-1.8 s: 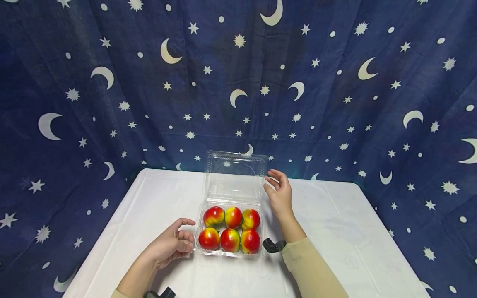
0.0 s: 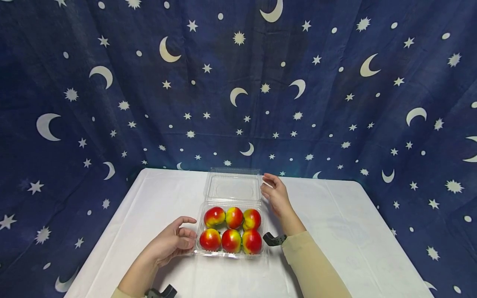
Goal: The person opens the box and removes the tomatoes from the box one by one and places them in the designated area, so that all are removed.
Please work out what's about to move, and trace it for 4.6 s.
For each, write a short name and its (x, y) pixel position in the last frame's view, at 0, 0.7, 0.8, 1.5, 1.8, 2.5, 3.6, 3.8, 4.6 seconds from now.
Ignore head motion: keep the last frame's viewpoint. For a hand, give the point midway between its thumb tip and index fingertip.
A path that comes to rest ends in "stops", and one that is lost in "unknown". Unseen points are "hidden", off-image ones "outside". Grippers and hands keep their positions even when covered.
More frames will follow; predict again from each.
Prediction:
right hand: (265, 181) (264, 182) (264, 183) (268, 185) (270, 186) (270, 188) (260, 203) (258, 206) (254, 211)

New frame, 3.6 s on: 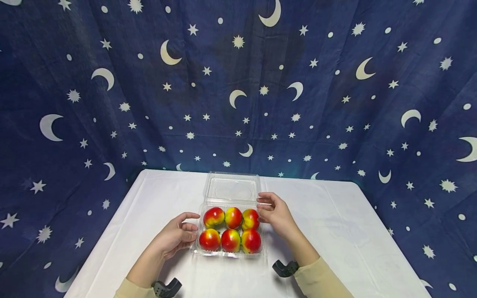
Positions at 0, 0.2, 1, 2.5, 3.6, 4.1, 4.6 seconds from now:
red and yellow tomato: (250, 219) (250, 219) (250, 219) (252, 219) (253, 217) (254, 214) (257, 210)
right hand: (259, 203) (257, 206) (253, 212) (251, 215) (253, 215) (255, 212) (260, 208)

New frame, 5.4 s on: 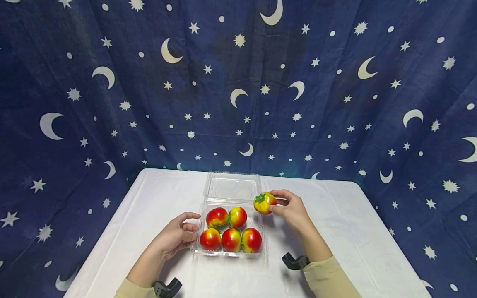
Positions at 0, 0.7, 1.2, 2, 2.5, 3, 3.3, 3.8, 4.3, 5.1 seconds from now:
red and yellow tomato: (265, 203) (273, 201) (276, 201) (277, 204) stops
right hand: (271, 202) (279, 200) (283, 200) (284, 204) (285, 205) (286, 206) (287, 206) (287, 206) (293, 205) (289, 205)

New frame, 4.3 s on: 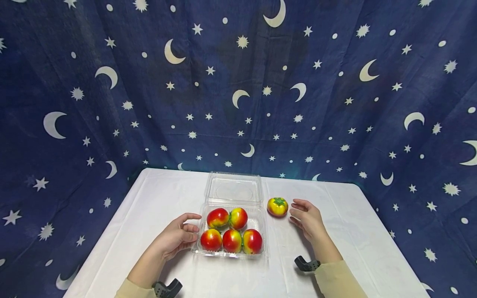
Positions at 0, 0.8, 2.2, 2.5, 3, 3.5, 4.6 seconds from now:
right hand: (294, 207) (290, 207) (258, 213) (254, 213) (247, 213) (242, 215) (241, 216)

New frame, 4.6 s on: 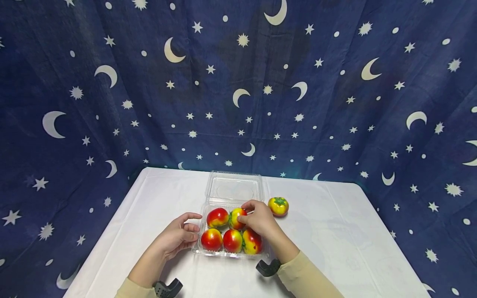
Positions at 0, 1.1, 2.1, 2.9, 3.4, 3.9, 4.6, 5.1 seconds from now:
red and yellow tomato: (238, 218) (240, 215) (249, 211) (264, 209) (276, 207) (288, 207) (299, 208) (301, 209)
right hand: (241, 216) (243, 213) (254, 208) (272, 207) (284, 205) (297, 206) (308, 207) (311, 208)

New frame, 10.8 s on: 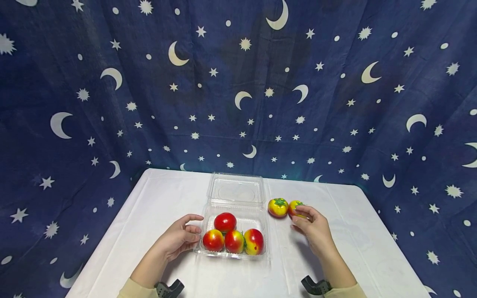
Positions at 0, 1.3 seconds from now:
right hand: (297, 214) (266, 224)

